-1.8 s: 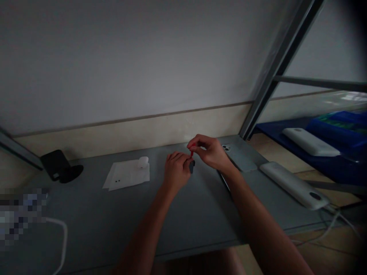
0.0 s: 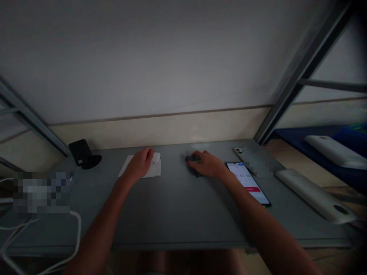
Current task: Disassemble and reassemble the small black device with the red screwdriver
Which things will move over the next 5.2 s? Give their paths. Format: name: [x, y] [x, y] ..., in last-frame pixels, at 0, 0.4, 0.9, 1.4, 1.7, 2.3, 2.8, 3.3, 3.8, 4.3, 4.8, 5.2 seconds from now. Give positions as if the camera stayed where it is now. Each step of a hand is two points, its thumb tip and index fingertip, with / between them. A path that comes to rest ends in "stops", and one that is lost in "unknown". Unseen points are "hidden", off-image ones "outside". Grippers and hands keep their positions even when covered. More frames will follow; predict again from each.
small black device with label: [194, 165] [193, 163] [191, 164] [191, 164] [191, 164] [191, 164] [189, 165] [189, 165] [188, 166] [188, 166] stops
red screwdriver: hidden hidden [198, 145] [193, 146] [193, 148] [192, 146] [190, 150] [189, 151] [188, 152] [187, 151] stops
left hand: [153, 151]/[152, 157] [182, 153]/[183, 158] [177, 151]/[179, 159] [180, 154]/[182, 157] [181, 154]/[182, 159] [181, 157]/[183, 159] [184, 160]/[186, 162] [185, 161]/[187, 164] [185, 162]/[187, 165] [184, 165]/[188, 165] [185, 168]/[187, 164] [185, 168]/[185, 166]
right hand: [189, 160]/[193, 156] [194, 157]/[198, 157] [198, 143]/[193, 144] [193, 147]/[190, 146] [192, 149]/[191, 139] [193, 146]/[196, 142] [190, 151]/[188, 146] [190, 153]/[185, 147] [190, 153]/[184, 147] [185, 154]/[183, 148] [184, 153]/[186, 148] [184, 152]/[187, 148]

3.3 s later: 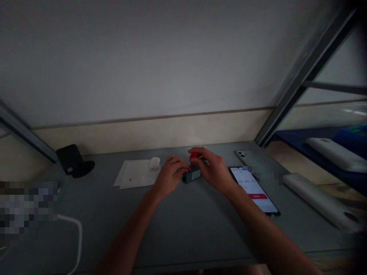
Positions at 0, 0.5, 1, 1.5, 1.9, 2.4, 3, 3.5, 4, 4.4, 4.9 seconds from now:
red screwdriver: [193, 158] [192, 159] [191, 159] [190, 158] [189, 158] [191, 159] [203, 154] [208, 154] [207, 151] [194, 157] [190, 158]
left hand: [188, 168]/[190, 172] [189, 169]/[190, 172] [187, 173]/[192, 172] [188, 176]/[190, 171] [189, 176]/[189, 174] [189, 176]/[189, 175] [183, 172]/[183, 171] [126, 185]/[130, 181] [151, 174]/[151, 174] [172, 164]/[172, 170] [178, 166]/[176, 171]
right hand: [194, 160]/[188, 153] [194, 160]/[188, 153] [189, 162]/[187, 155] [188, 161]/[190, 155] [189, 159]/[191, 155] [192, 158]/[186, 154] [204, 147]/[200, 143] [210, 145]/[205, 144] [213, 143]/[209, 142] [201, 153]/[201, 152] [195, 156]/[198, 156]

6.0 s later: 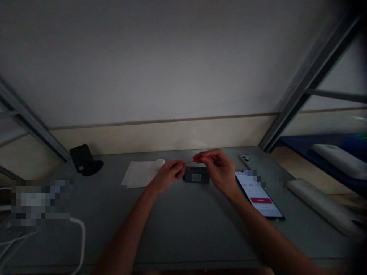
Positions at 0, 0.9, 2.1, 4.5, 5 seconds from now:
red screwdriver: [197, 160] [220, 153] [216, 155] [212, 154] [212, 154]
left hand: [185, 163]/[184, 169] [209, 167]/[210, 166] [208, 171]/[210, 169] unknown
right hand: [202, 158]/[204, 157] [222, 143]/[221, 144] [215, 151]/[206, 146] [210, 153]/[207, 148] [210, 153]/[207, 149]

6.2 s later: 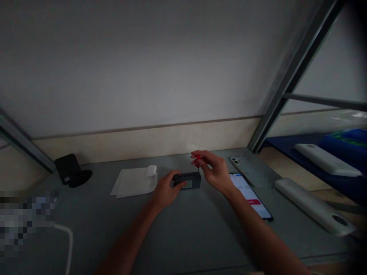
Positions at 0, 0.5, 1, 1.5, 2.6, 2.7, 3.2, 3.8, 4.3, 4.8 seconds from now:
small black device with label: [187, 181] [188, 182] [184, 178] [181, 176] [181, 185] stops
red screwdriver: [198, 161] [195, 164] [199, 166] [199, 162] [192, 163] [192, 163] [189, 165] stops
left hand: [184, 183]/[181, 175] [184, 184]/[182, 182] [178, 176]/[177, 173] [173, 174]/[174, 169] [185, 182]/[190, 176] [186, 182]/[189, 178] stops
right hand: [198, 161]/[192, 155] [191, 164]/[191, 163] [196, 159]/[193, 159] [196, 157]/[197, 156] [192, 162]/[194, 157] [192, 162]/[194, 157] [188, 165]/[191, 160] [188, 165]/[191, 160] stops

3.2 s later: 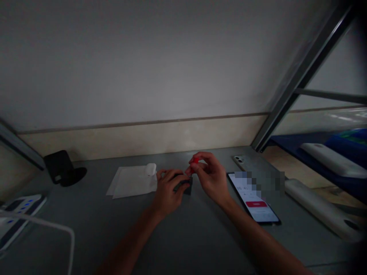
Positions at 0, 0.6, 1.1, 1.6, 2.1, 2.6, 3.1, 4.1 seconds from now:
small black device with label: [183, 186] [184, 186] [183, 186] [183, 186] [179, 184] [194, 195] stops
red screwdriver: [193, 165] [194, 165] [194, 166] [193, 166] [193, 166] [188, 171] [187, 174] [190, 172]
left hand: [188, 184]/[191, 180] [188, 184]/[190, 181] [189, 184]/[191, 181] [187, 184]/[190, 179] [174, 182]/[177, 175] [191, 193]/[192, 186] [193, 194]/[193, 187] [189, 192]/[192, 182]
right hand: [193, 165]/[195, 160] [192, 166]/[195, 160] [193, 166]/[195, 160] [192, 166]/[192, 161] [192, 167]/[191, 161] [189, 170]/[188, 165] [190, 171]/[185, 168] [190, 171]/[185, 170]

